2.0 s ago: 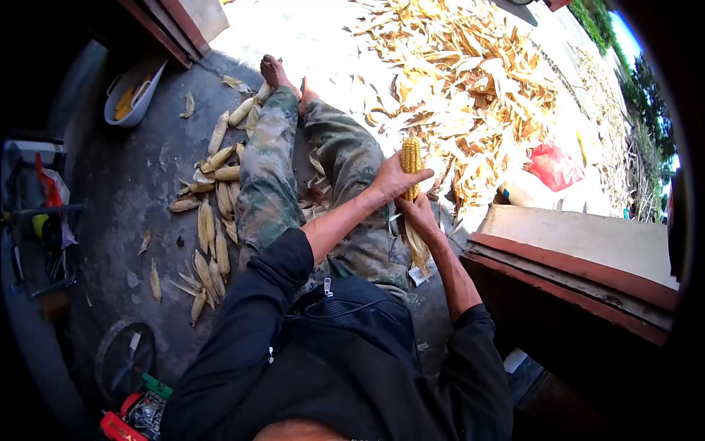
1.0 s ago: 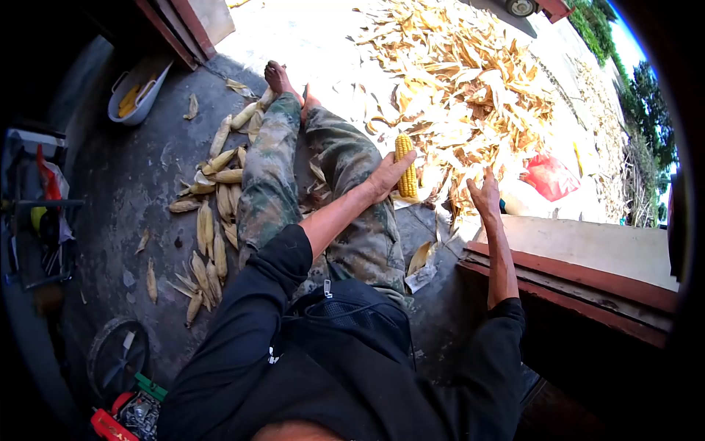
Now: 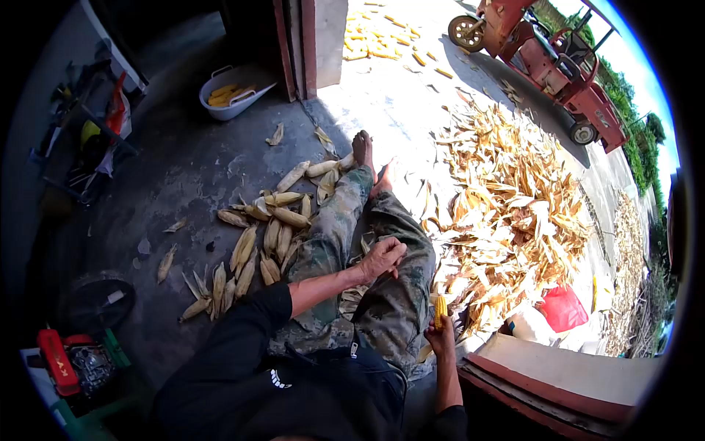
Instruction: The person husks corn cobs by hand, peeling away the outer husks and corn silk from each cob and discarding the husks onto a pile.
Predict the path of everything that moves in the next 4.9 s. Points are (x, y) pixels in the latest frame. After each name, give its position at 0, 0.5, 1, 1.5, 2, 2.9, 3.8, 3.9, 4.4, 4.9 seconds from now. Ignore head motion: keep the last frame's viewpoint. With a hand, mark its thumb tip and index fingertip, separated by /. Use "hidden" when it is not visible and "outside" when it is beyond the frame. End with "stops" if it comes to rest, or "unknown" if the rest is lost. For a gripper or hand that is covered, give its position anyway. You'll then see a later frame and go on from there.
corn cob: (439, 312) (441, 113) hidden hidden hidden hidden hidden hidden hidden hidden
corn cob: hidden hidden hidden hidden (343, 323) (343, 323) (336, 323) (338, 327) (328, 308) (313, 280)
left hand: (405, 245)/(399, 256) (369, 265)/(366, 264) (369, 284)/(371, 278) (334, 221)/(336, 218) (322, 205)/(324, 204) (307, 191)/(310, 191) (309, 202)/(310, 202) (311, 203)/(311, 204) (319, 206)/(317, 206) (315, 221)/(316, 218)
right hand: (444, 314)/(437, 317) (465, 147)/(461, 139) (364, 251)/(362, 251) (368, 244)/(368, 241) (352, 319)/(350, 310) (335, 283)/(330, 268) (339, 324)/(340, 320) (337, 332)/(337, 326) (321, 327)/(314, 312) (317, 270)/(315, 276)

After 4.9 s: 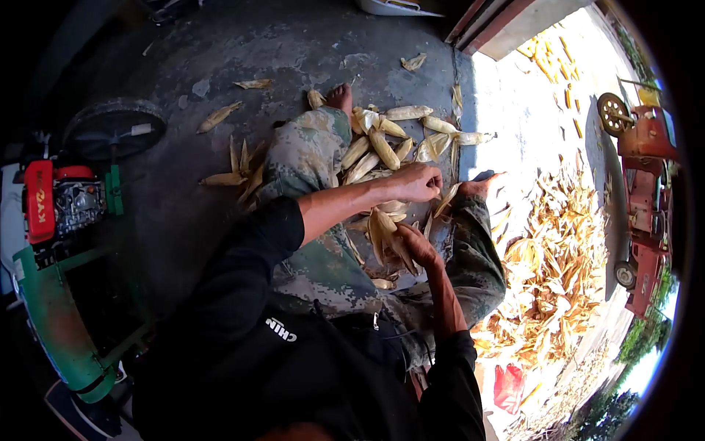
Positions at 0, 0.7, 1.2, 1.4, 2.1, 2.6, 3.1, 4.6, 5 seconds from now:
corn cob: (388, 237) (433, 235) (433, 242) (436, 225) (422, 233) (421, 247) (416, 231) (416, 222) (417, 233)
bunch of corn husks: hidden hidden hidden hidden hidden (400, 276) (399, 262) (384, 269) (382, 266)
left hand: (436, 190)/(436, 186) (418, 253)/(421, 219) (422, 262)/(427, 232) (438, 252)/(431, 221) (430, 233)/(427, 221) (421, 270)/(431, 229) (437, 245)/(430, 231) (429, 235)/(427, 210) (415, 250)/(420, 222)
right hand: (398, 231)/(389, 232) (446, 244)/(439, 243) (443, 243)/(435, 246) (433, 241)/(427, 246) (459, 235)/(447, 224) (443, 234)/(425, 240) (422, 233)/(416, 242) (385, 243)/(381, 239) (371, 265)/(375, 256)

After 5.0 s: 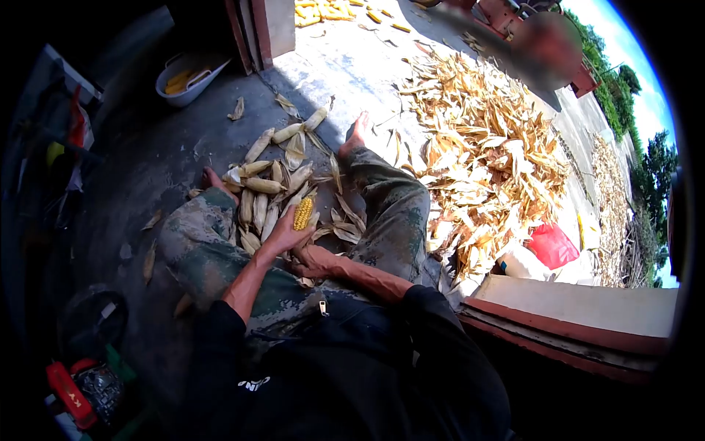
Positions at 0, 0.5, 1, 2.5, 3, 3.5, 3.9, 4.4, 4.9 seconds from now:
corn cob: (303, 215) (282, 200) (283, 203) (323, 197) (316, 7) hidden hidden hidden hidden
bunch of corn husks: (307, 260) (468, 124) hidden hidden hidden hidden hidden hidden hidden
left hand: (314, 227)/(301, 206) (274, 187)/(287, 188) (289, 200)/(279, 189) (320, 271)/(323, 258) (323, 260)/(324, 249) (324, 274)/(327, 269) (326, 289)/(327, 290) (321, 287)/(323, 287) (326, 287)/(330, 286)
right hand: (296, 266)/(297, 258) (476, 127)/(498, 109) (286, 222)/(288, 216) (329, 199)/(323, 207) (335, 36)/(329, 32) (339, 222)/(341, 222) (327, 251)/(331, 251) (354, 282)/(342, 279) (368, 238)/(373, 234)

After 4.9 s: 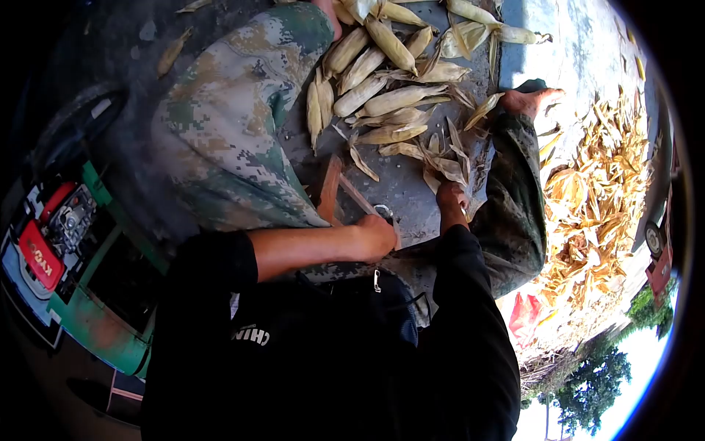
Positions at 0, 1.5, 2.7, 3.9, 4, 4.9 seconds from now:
corn cob: (391, 133) (393, 144) (420, 192) (417, 171) (410, 167) (426, 194)
left hand: (374, 249)/(378, 244) (401, 231)/(401, 220) (404, 225)/(416, 180) (436, 188)/(432, 161) (431, 161)/(431, 153) (430, 220)/(426, 170)
right hand: (445, 192)/(452, 190) (398, 168)/(403, 158) (450, 213)/(440, 198) (477, 210)/(472, 214) (467, 204)/(459, 212) (475, 201)/(442, 200)

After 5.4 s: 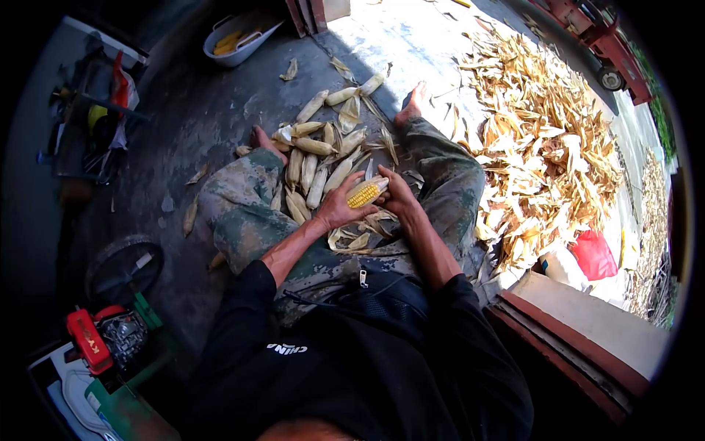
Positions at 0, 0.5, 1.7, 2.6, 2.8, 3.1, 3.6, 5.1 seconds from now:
corn cob: (366, 193) (367, 192) (335, 178) (334, 178) (355, 196) (327, 166) (323, 161) (367, 173)
bunch of corn husks: (361, 230) (357, 232) (345, 230) (350, 237) (353, 236) (397, 182) (523, 133) hidden
left hand: (376, 213)/(363, 173) (380, 209)/(376, 189) (345, 165)/(341, 164) (349, 172)/(337, 160) (363, 209)/(355, 183) (327, 155)/(327, 155) (324, 153)/(317, 147) (349, 178)/(344, 175)
right hand: (380, 166)/(376, 180) (367, 178)/(373, 186) (331, 210)/(329, 204) (330, 213)/(331, 215) (329, 241)/(329, 233) (377, 157)/(379, 152) (541, 101)/(566, 104) (367, 175)/(367, 179)

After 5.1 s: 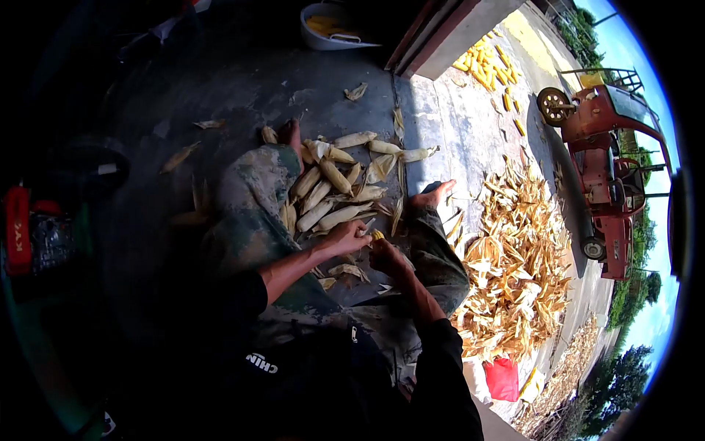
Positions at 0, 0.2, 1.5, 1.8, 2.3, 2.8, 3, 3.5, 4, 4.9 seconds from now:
corn cob: (378, 238) (480, 132) hidden hidden hidden hidden hidden hidden hidden hidden
corn cob: (342, 216) (342, 216) (394, 193) (368, 210) (359, 231) (341, 230) (337, 231) (335, 209) (343, 253) (346, 226)
left hand: (369, 240)/(363, 231) (371, 242)/(366, 232) (367, 212)/(363, 205) (375, 216)/(376, 217) (376, 259)/(374, 235) (369, 263)/(365, 242) (367, 263)/(362, 242) (361, 214)/(359, 218) (376, 248)/(373, 268) (377, 239)/(374, 241)
right hand: (377, 241)/(373, 242) (485, 146)/(477, 138) (398, 194)/(397, 189) (370, 238)/(369, 230) (394, 243)/(385, 242) (383, 242)/(376, 242) (379, 240)/(375, 243) (382, 247)/(380, 250) (394, 242)/(380, 240) (367, 254)/(368, 256)

